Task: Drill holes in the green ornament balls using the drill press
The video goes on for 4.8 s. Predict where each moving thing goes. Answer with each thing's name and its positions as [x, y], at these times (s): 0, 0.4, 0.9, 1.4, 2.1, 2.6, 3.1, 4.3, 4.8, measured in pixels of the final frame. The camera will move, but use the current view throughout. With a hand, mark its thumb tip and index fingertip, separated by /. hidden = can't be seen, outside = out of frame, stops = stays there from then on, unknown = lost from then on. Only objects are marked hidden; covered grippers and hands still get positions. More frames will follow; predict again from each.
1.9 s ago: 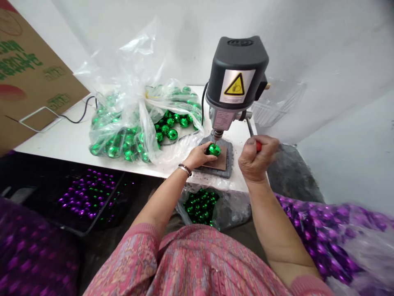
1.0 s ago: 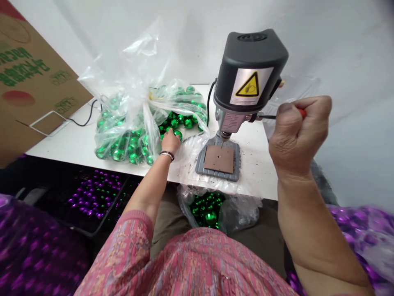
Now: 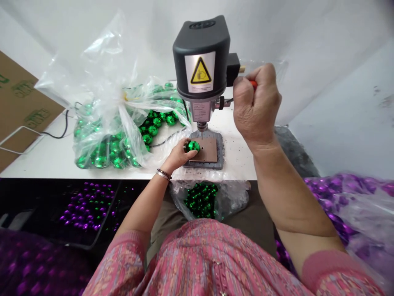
drill press lever with red knob: [249, 86] [250, 84] [250, 85] [250, 87] [245, 75] [241, 116] [238, 128] [248, 96] [247, 100]
shiny green ornament ball: [193, 147] [198, 145] [199, 145] [199, 142] [202, 144] [203, 144] [203, 145] hidden hidden
left hand: [196, 151]/[192, 141] [201, 150]/[198, 139] [201, 150]/[200, 138] [203, 147]/[201, 136] [205, 152]/[201, 136] [206, 151]/[202, 136] [206, 151]/[202, 136] [133, 125]/[112, 122] [124, 129]/[124, 129]
right hand: [239, 74]/[244, 89] [241, 73]/[250, 87] [237, 76]/[251, 90] [238, 77]/[251, 88] [243, 52]/[256, 60] [232, 111]/[236, 115] [232, 125]/[233, 123] [235, 92]/[244, 98] [234, 96]/[242, 102]

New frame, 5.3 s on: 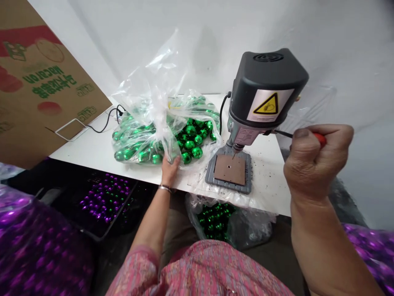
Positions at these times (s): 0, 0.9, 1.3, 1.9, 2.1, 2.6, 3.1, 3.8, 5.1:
drill press lever with red knob: [313, 139] [310, 141] [310, 142] [310, 139] [316, 124] [305, 95] [305, 95] [309, 95] [290, 159]
shiny green ornament ball: hidden [192, 154] [217, 172] [232, 178] [235, 172] [237, 165] [244, 164] [245, 164] [235, 165]
right hand: [297, 133]/[304, 136] [298, 136]/[299, 139] [297, 135]/[300, 141] [302, 135]/[295, 135] [304, 111]/[312, 126] [309, 69]/[322, 76] [315, 70]/[319, 81] [310, 71]/[326, 81] [282, 157]/[280, 156]

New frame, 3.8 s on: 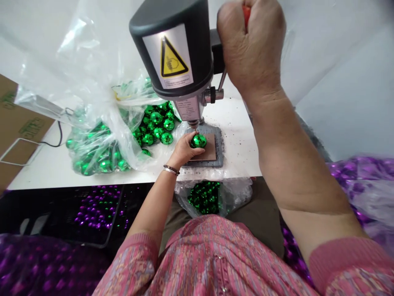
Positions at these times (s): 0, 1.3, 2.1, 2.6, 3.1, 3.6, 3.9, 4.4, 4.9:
drill press lever with red knob: [235, 43] [232, 125] [240, 88] [239, 90] [239, 88] [239, 93] [234, 116] [232, 126] [239, 97]
shiny green ornament ball: [198, 142] [191, 146] [189, 202] hidden hidden hidden hidden hidden hidden
shiny green ornament ball: hidden hidden [165, 140] [168, 138] [192, 141] [199, 142] stops
left hand: [204, 150]/[200, 133] [203, 150]/[200, 132] [172, 145]/[170, 138] [170, 137]/[167, 133] [195, 144]/[193, 139] [202, 149]/[198, 133] [203, 149]/[197, 133] stops
right hand: [230, 7]/[241, 16] [225, 126]/[223, 125] [229, 81]/[230, 87] [226, 83]/[232, 93] [221, 79]/[229, 87] [222, 82]/[233, 94] [222, 110]/[227, 113] [223, 124]/[226, 122] [226, 94]/[231, 102]

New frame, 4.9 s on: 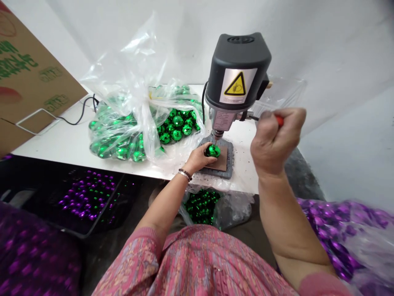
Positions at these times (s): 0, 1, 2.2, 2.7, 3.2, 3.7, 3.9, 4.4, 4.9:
drill press lever with red knob: [275, 120] [277, 116] [265, 134] [259, 142] [281, 106] [280, 112] [279, 112] stops
shiny green ornament ball: hidden hidden [218, 151] [215, 151] [210, 153] [209, 196] hidden hidden hidden
shiny green ornament ball: hidden hidden hidden hidden hidden [187, 128] [187, 129] [198, 147] [210, 149]
right hand: [266, 116]/[266, 123] [268, 108]/[268, 115] [256, 128]/[259, 130] [252, 139]/[254, 137] [273, 97]/[276, 110] [268, 104]/[271, 112] [265, 106]/[270, 113] [268, 107]/[271, 115] [267, 105]/[265, 110]

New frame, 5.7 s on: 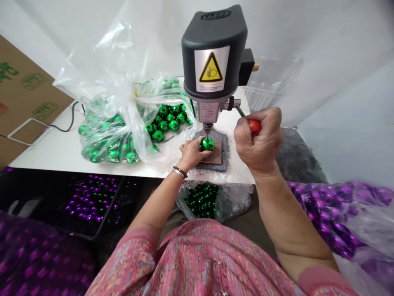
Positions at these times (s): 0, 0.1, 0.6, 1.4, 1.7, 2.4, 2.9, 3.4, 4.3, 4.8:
drill press lever with red knob: [252, 124] [250, 125] [246, 133] [264, 97] [262, 98] [262, 101] [262, 101] [261, 103] [247, 132] [264, 96]
shiny green ornament ball: [207, 145] [207, 146] [205, 146] [195, 193] hidden hidden hidden hidden hidden hidden
shiny green ornament ball: hidden hidden hidden hidden [171, 122] [196, 145] [206, 145] [208, 144] [204, 146] [198, 149]
left hand: [210, 153]/[205, 138] [210, 152]/[206, 138] [210, 152]/[205, 138] [175, 133]/[174, 127] [179, 131]/[173, 120] [199, 150]/[196, 138] [205, 150]/[204, 137] [210, 151]/[209, 138] [210, 153]/[208, 137] [210, 157]/[208, 141]
right hand: [240, 119]/[245, 122] [238, 123]/[243, 125] [237, 133]/[239, 132] [251, 90]/[259, 100] [250, 91]/[254, 101] [249, 92]/[252, 100] [249, 90]/[254, 102] [247, 94]/[253, 102] [239, 129]/[242, 128] [253, 89]/[261, 100]

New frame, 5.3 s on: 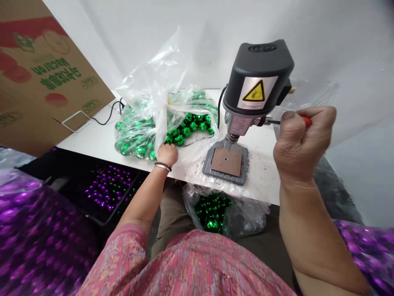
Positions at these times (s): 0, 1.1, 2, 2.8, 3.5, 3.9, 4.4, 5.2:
drill press lever with red knob: [299, 122] [296, 124] [283, 142] [301, 122] [298, 125] [298, 127] [297, 126] [300, 85]
shiny green ornament ball: hidden [232, 152] [234, 155] [228, 156] [214, 209] hidden hidden hidden
shiny green ornament ball: hidden hidden hidden hidden hidden [208, 147] [223, 151] [221, 151]
left hand: [172, 150]/[174, 149] [228, 157]/[224, 146] [231, 162]/[228, 146] [228, 165]/[229, 148] [186, 143]/[179, 133] [206, 147]/[206, 143] [226, 157]/[223, 145] [225, 153]/[219, 145]
right hand: [289, 115]/[297, 120] [285, 115]/[286, 120] [274, 138]/[276, 141] [289, 118]/[293, 127] [285, 121]/[293, 126] [287, 121]/[293, 128] [285, 117]/[288, 127] [313, 57]/[314, 72]

